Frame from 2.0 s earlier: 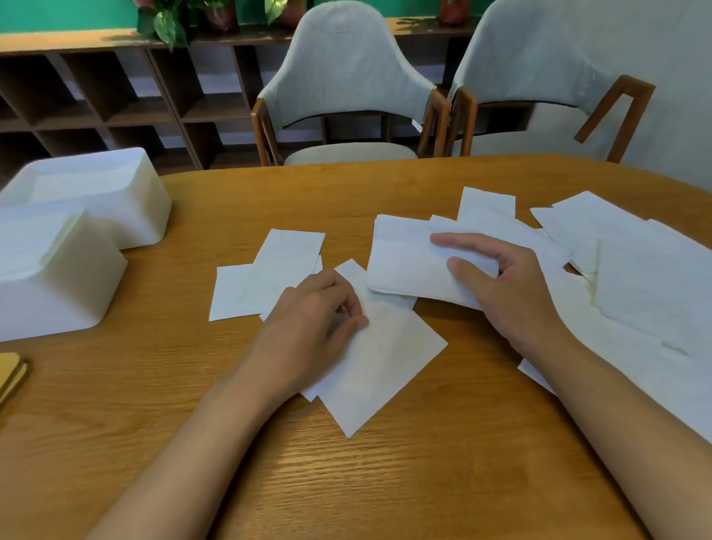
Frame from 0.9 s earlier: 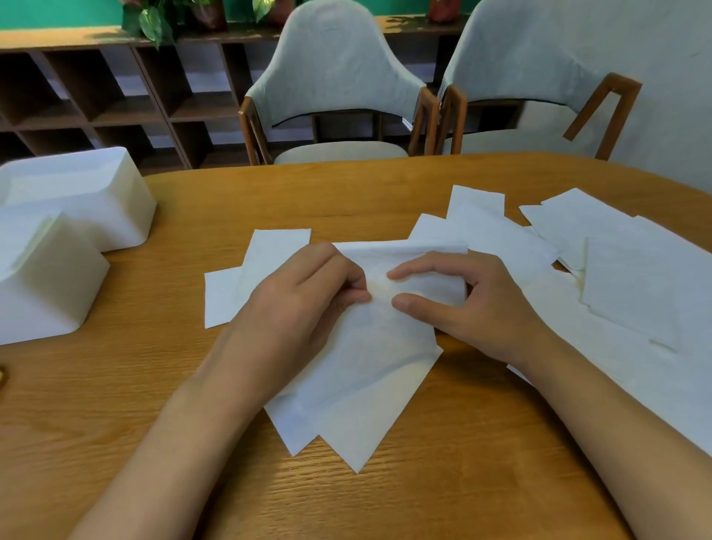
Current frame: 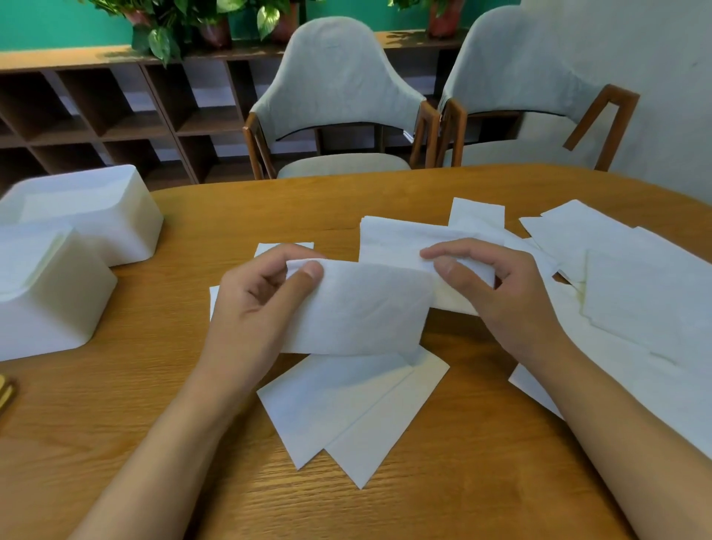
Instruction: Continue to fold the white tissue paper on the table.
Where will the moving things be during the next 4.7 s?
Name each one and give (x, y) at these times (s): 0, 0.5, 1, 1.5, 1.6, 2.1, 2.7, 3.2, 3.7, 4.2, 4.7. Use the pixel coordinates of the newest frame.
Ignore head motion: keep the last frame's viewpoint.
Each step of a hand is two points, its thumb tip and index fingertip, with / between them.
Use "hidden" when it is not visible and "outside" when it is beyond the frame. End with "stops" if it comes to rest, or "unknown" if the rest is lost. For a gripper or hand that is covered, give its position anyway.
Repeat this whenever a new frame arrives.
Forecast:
stack of folded white tissues: (423, 254) (380, 303) (382, 308) (378, 309) (373, 307) (403, 283) (397, 293) (372, 329) (370, 338) (373, 322) (404, 284)
white tissue sheet: (358, 308) (378, 303) hidden hidden hidden hidden hidden hidden hidden hidden hidden
white tissue sheet: (328, 399) (328, 399) (328, 399) (328, 399) (328, 399) (333, 397) (351, 359) (362, 336) hidden hidden hidden
left hand: (314, 267)/(330, 280) (323, 267)/(348, 272) (326, 271)/(345, 272) (343, 275)/(343, 255) (338, 275)/(339, 255) (363, 353)/(349, 328) (374, 325)/(355, 304) (350, 304)/(341, 268) (359, 304)/(349, 274) (339, 281)/(349, 287) (364, 300)/(345, 265)
right hand: (442, 256)/(427, 248) (403, 281)/(387, 285) (405, 268)/(402, 234) (406, 269)/(417, 217) (398, 284)/(383, 260) (423, 266)/(414, 252) (385, 301)/(385, 297) (374, 314)/(381, 242) (373, 315)/(382, 239) (391, 294)/(397, 226) (419, 268)/(406, 253)

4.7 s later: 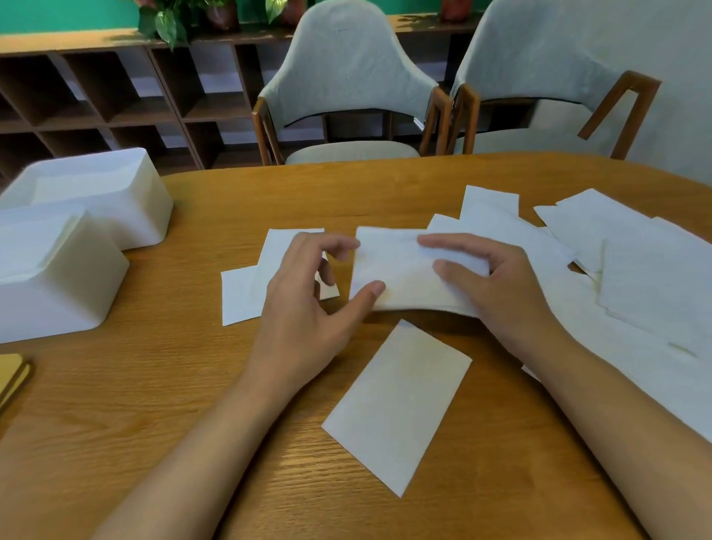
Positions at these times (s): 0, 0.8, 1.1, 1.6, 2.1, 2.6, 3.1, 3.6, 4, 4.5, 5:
stack of folded white tissues: (418, 271) (400, 272) (432, 292) (436, 290) (419, 248) (386, 299) (394, 298) (379, 299) (401, 304) (409, 296) (434, 268)
white tissue sheet: (397, 405) (388, 354) (377, 351) (405, 289) (395, 304) (387, 296) hidden hidden hidden hidden hidden
white tissue sheet: (284, 254) (284, 254) (284, 254) (284, 254) (284, 254) (284, 254) (284, 254) (284, 254) (284, 254) (295, 262) (336, 275)
white tissue sheet: (241, 294) (241, 294) (241, 294) (241, 294) (241, 294) (241, 294) (241, 294) (241, 294) (241, 294) (241, 294) (287, 273)
left hand: (378, 286)/(359, 250) (391, 310)/(383, 294) (387, 301)/(377, 272) (397, 347)/(392, 305) (370, 288)/(366, 288) (366, 277)/(359, 262) (354, 261)/(352, 246) (340, 267)/(344, 264) (337, 264)/(339, 257) (330, 287)/(313, 264) (327, 303)/(350, 288)
right hand: (434, 255)/(421, 239) (419, 264)/(399, 261) (401, 288)/(403, 288) (437, 249)/(436, 249) (459, 233)/(422, 233) (403, 276)/(414, 208) (417, 263)/(433, 199) (407, 290)/(386, 266) (418, 272)/(401, 256) (429, 272)/(415, 270) (462, 249)/(447, 242)

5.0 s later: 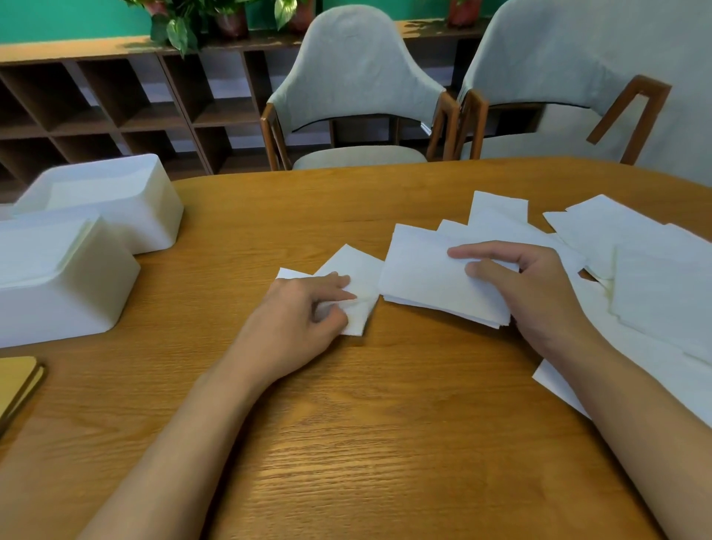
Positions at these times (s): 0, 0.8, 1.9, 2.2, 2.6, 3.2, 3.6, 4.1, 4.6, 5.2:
stack of folded white tissues: (443, 275) (427, 258) (400, 301) (405, 295) (400, 293) (428, 268) (410, 274) (388, 309) (385, 310) (398, 288)
white tissue sheet: (347, 284) (392, 310) (405, 303) hidden hidden hidden hidden hidden hidden hidden
white tissue sheet: (296, 279) (343, 362) (343, 362) (343, 362) (343, 362) (355, 347) (383, 331) (384, 308) hidden hidden
left hand: (335, 309)/(358, 294) (349, 280)/(351, 285) (374, 280)/(356, 250) (383, 283)/(352, 228) (370, 286)/(342, 221) (355, 322)/(362, 310) (376, 312)/(376, 282) (371, 284)/(361, 259) (374, 286)/(366, 263) (376, 293)/(356, 214)
right hand: (470, 256)/(456, 249) (455, 252)/(433, 249) (417, 280)/(430, 218) (425, 273)/(455, 199) (418, 295)/(406, 260) (442, 269)/(438, 234) (435, 254)/(415, 246) (428, 273)/(392, 259) (398, 303)/(407, 229) (422, 282)/(411, 246)

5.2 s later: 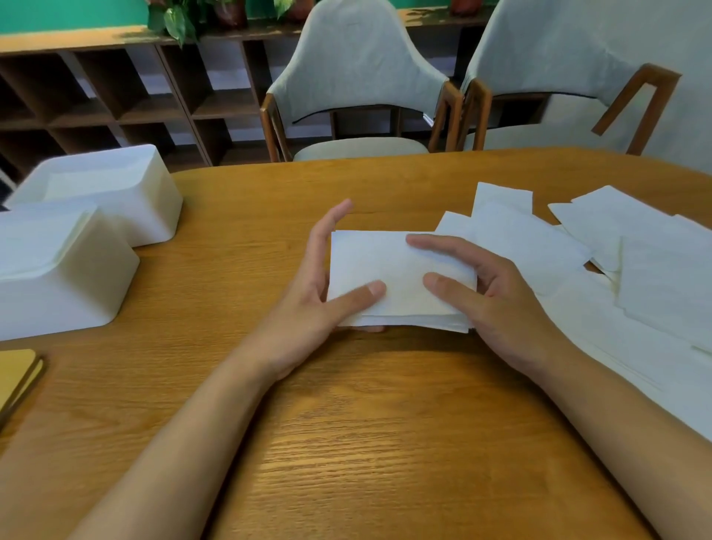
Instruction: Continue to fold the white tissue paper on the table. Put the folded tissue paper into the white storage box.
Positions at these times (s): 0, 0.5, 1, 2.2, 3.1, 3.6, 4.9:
stack of folded white tissues: (400, 279) (397, 290) (384, 284) (77, 158) (104, 188) (100, 182) hidden
pile of loose white tissues: (625, 286) (625, 286) (625, 286) hidden hidden hidden outside
left hand: (378, 285)/(358, 204) (382, 313)/(385, 259) (372, 306)/(367, 247) (44, 161)/(39, 136) (68, 202)/(82, 181) (63, 177)/(71, 164) (624, 324)/(611, 252)
right hand: (425, 274)/(414, 237) (408, 304)/(408, 239) (396, 301)/(403, 234) (104, 162)/(122, 130) (129, 188)/(149, 182) (109, 169)/(114, 149) (624, 296)/(643, 244)

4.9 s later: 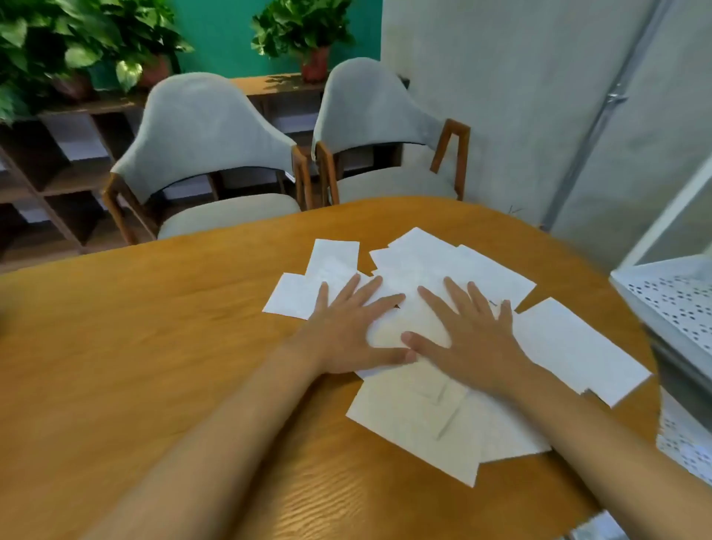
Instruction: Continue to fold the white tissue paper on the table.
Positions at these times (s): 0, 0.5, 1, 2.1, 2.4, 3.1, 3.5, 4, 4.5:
pile of loose white tissues: (439, 340) (303, 354) (125, 404) (83, 438) stops
thin stack of white tissues: hidden hidden (182, 365) (189, 370) (185, 359) (248, 310) (231, 299) (196, 301) (179, 363)
white tissue sheet: hidden hidden hidden hidden hidden (198, 383) (169, 379) (183, 367) (179, 363)
left hand: (413, 352)/(405, 290) (299, 363)/(293, 303) (182, 397)/(187, 344) (145, 345)/(157, 342) (138, 338)/(141, 324) (226, 394)/(226, 364) (162, 361)/(163, 365) (109, 337)/(126, 339) (144, 339)/(153, 330)
right hand: (407, 329)/(425, 280) (293, 343)/(314, 290) (175, 364)/(201, 305) (209, 337)/(211, 311) (208, 357)/(188, 309) (261, 313)/(244, 295) (239, 299)/(236, 286) (204, 310)/(208, 298) (186, 348)/(194, 306)

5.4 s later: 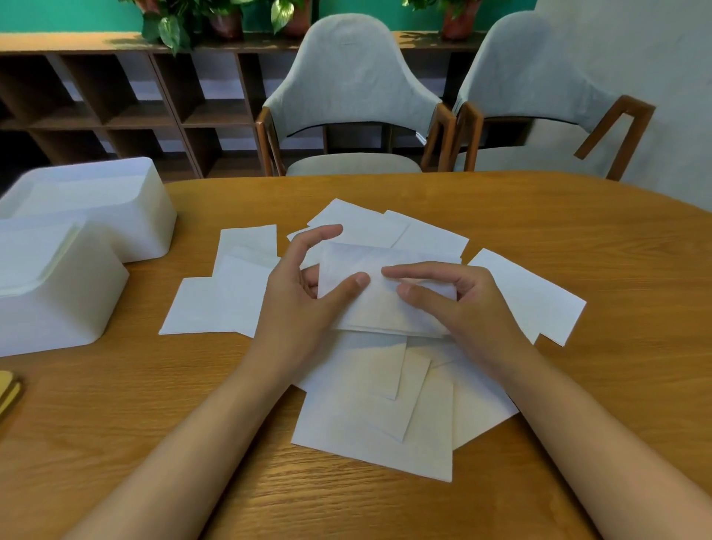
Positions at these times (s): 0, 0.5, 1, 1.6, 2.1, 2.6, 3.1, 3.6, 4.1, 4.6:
thin stack of white tissues: (387, 289) (423, 270) (413, 275) (413, 274) (396, 271) (380, 307) (382, 306) (392, 301) (411, 282) (403, 272)
white tissue sheet: (362, 363) (362, 363) (362, 351) (370, 326) (379, 324) (377, 314) hidden hidden hidden hidden
white tissue sheet: hidden hidden hidden (368, 391) (368, 391) (368, 391) (368, 391) (368, 391) (367, 383) (380, 327)
left hand: (363, 271)/(341, 225) (420, 362)/(392, 310) (387, 336)/(386, 328) (388, 294)/(387, 268) (374, 290)/(373, 275) (361, 270)/(363, 259) (362, 265)/(360, 249) (360, 276)/(357, 245) (387, 351)/(386, 344) (382, 298)/(371, 280)
right hand: (402, 283)/(390, 270) (445, 266)/(432, 250) (437, 268)/(419, 258) (397, 290)/(400, 286) (398, 291)/(389, 283) (395, 293)/(400, 238) (396, 284)/(417, 213) (416, 283)/(399, 270) (437, 276)/(417, 258) (403, 282)/(399, 290)

